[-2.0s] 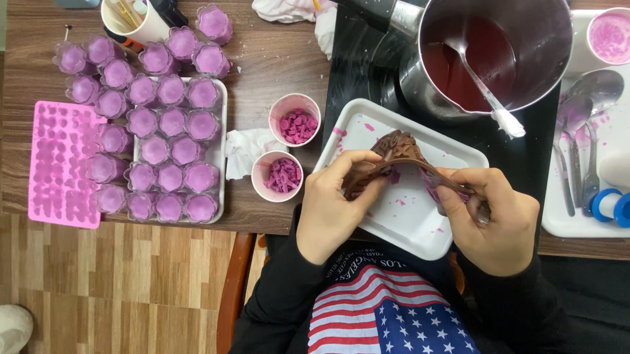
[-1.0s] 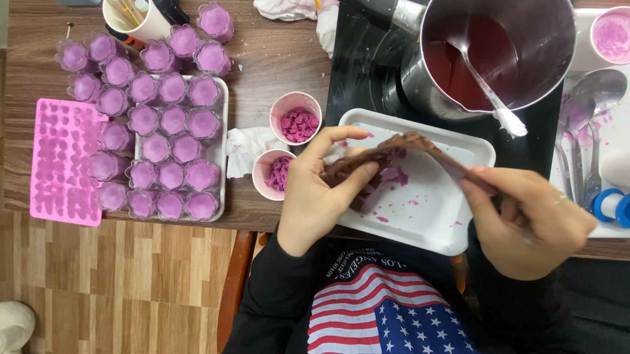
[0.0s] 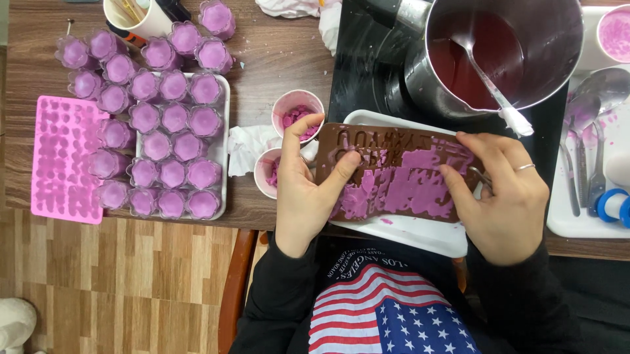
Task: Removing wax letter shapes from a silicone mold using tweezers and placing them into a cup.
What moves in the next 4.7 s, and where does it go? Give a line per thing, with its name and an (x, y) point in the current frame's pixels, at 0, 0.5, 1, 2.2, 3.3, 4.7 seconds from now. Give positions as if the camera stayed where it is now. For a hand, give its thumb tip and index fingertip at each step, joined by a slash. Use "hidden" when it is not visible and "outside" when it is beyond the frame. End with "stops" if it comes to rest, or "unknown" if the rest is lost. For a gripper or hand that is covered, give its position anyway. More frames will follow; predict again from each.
brown silicone alphabet mold: (399, 172) (404, 171) (410, 171) (420, 168) (415, 167) (415, 172)
metal tweezers: (482, 178) (451, 198) (422, 216) hidden hidden (432, 196)
left hand: (355, 157)/(324, 116) (361, 187)/(333, 135) (365, 185)/(344, 144) (380, 186)/(356, 154) (361, 160)/(341, 133) (381, 177)/(351, 129)
right hand: (446, 167)/(464, 135) (403, 199)/(404, 177) (389, 199)/(388, 175) (396, 191)/(399, 175) (439, 232)/(439, 218) (402, 192)/(401, 164)

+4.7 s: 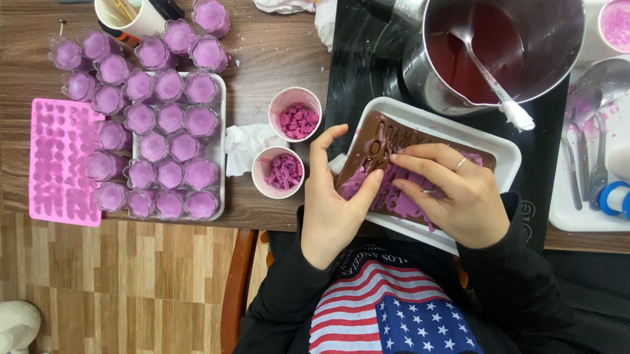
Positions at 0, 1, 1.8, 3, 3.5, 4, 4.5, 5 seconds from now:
brown silicone alphabet mold: (411, 167) (402, 169) (396, 174) (392, 165) stops
metal tweezers: (429, 192) (416, 196) (437, 193) (472, 187) (469, 190) (485, 176) (467, 174) (462, 167)
small purple wax letter: hidden hidden (400, 170) (417, 190) (415, 190) (401, 190) (393, 189) (394, 191)
left hand: (377, 174)/(345, 126) (365, 172)/(334, 129) (359, 166)/(333, 131) (415, 203)/(412, 176) (412, 201)/(410, 178) (403, 200)/(397, 174) (391, 195)/(387, 173) (393, 199)/(391, 175)
right hand: (399, 188)/(397, 159) (390, 189)/(391, 174) (401, 177)/(406, 162) (429, 189)/(430, 173) (426, 191)/(427, 174) (500, 157)/(448, 171) (435, 181)/(437, 161) (433, 181)/(429, 170)

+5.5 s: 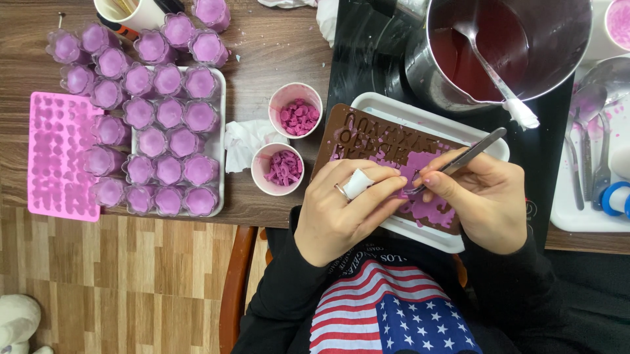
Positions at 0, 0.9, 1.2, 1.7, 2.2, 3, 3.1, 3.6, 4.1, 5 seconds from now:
metal tweezers: (458, 163) (472, 175) (481, 172) (479, 168) (474, 170) (475, 169) (475, 169) (475, 186) (465, 208) (475, 167)
small purple wax letter: (407, 193) (411, 205) (408, 204) (416, 216) (408, 199) (403, 195) (400, 193) (409, 196) stops
left hand: (402, 202)/(401, 177) (409, 217)/(410, 189) (408, 213)/(407, 187) (414, 225)/(418, 199) (409, 210)/(404, 183) (404, 203)/(403, 187) (399, 201)/(402, 186) (406, 200)/(404, 188) (407, 206)/(406, 191) (409, 208)/(412, 169)
right hand: (430, 179)/(425, 169) (439, 190)/(437, 182) (449, 183)/(448, 181) (447, 180)/(447, 168) (446, 184)/(444, 171) (448, 183)/(447, 170) (449, 183)/(446, 170) (436, 202)/(438, 182) (421, 221)/(427, 195) (446, 180)/(445, 171)

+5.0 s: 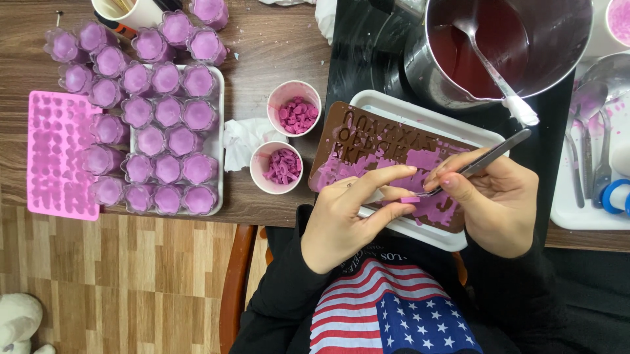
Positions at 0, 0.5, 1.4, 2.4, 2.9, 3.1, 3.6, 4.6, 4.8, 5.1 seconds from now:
metal tweezers: (474, 166) (471, 169) (478, 164) (454, 181) (449, 183) (441, 183) (428, 181) (453, 176) (463, 172) (455, 172)
small purple wax letter: (409, 200) (411, 202) (402, 187) (410, 196) (410, 206) (404, 212) (381, 205) hidden hidden hidden
left hand: (408, 207)/(412, 168) (409, 210)/(413, 169) (401, 196)/(404, 173) (412, 214)/(398, 194) (406, 222)/(412, 185) (402, 227)/(408, 193) (381, 212)/(380, 187) (293, 193)/(278, 171) (327, 195)/(308, 160) (345, 188)/(325, 146)
right hand: (445, 179)/(444, 170) (444, 181)/(439, 175) (456, 174)/(448, 166) (421, 197)/(416, 185) (422, 203)/(415, 193) (415, 205)/(406, 196) (409, 201)/(395, 182) (427, 189)/(420, 169) (436, 187)/(432, 168) (434, 184)/(429, 166)

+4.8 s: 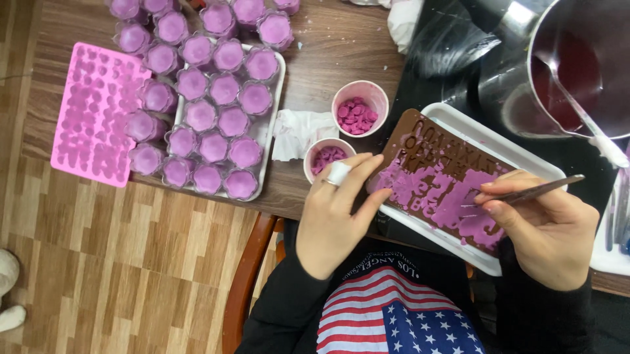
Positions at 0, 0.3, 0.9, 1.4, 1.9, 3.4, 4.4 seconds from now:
brown silicone alphabet mold: (441, 183) (441, 183) (473, 191) (468, 186) (468, 187) (470, 187) (473, 183)
metal tweezers: (522, 194) (512, 193) (502, 188) (515, 183) (485, 203) (484, 214) (481, 217)
left hand: (387, 194)/(378, 156) (402, 191)/(392, 145) (428, 196)/(419, 179) (440, 190)/(419, 133) (444, 191)/(420, 122) (444, 196)/(419, 130) (434, 192)/(411, 129)
right hand: (489, 204)/(488, 185) (486, 202)/(484, 183) (478, 197)/(475, 178) (490, 191)/(481, 173) (477, 200)/(480, 178) (457, 205)/(473, 181) (455, 204)/(463, 184)

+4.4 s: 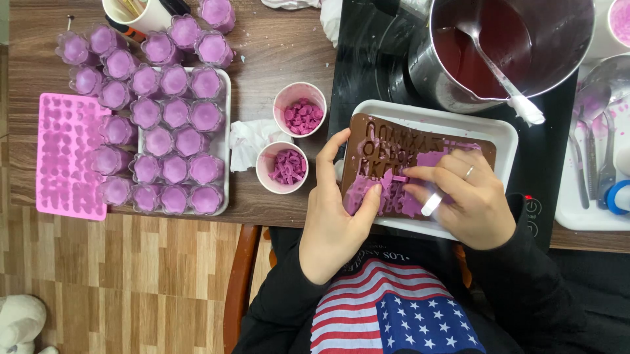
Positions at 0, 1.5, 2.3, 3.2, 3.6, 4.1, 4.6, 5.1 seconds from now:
metal tweezers: (433, 202) (447, 228) (496, 177) (481, 175) (476, 178) (472, 179) (469, 175) (466, 178)
small purple wax letter: (399, 178) (414, 192) (408, 192) (404, 189) (401, 186) (402, 190) (407, 195) (412, 199)
left hand: (375, 187)/(343, 129) (414, 206)/(411, 177) (404, 202)/(405, 178) (403, 198)/(402, 175) (398, 195)/(397, 171) (400, 199)/(400, 175) (403, 203)/(406, 179) (406, 205)/(412, 182)
right hand: (408, 193)/(411, 173) (417, 203)/(425, 187) (495, 170)/(454, 155) (455, 183)/(457, 156) (457, 185)/(462, 157) (451, 182)/(458, 161) (455, 179)/(454, 164) (453, 181)/(453, 163)

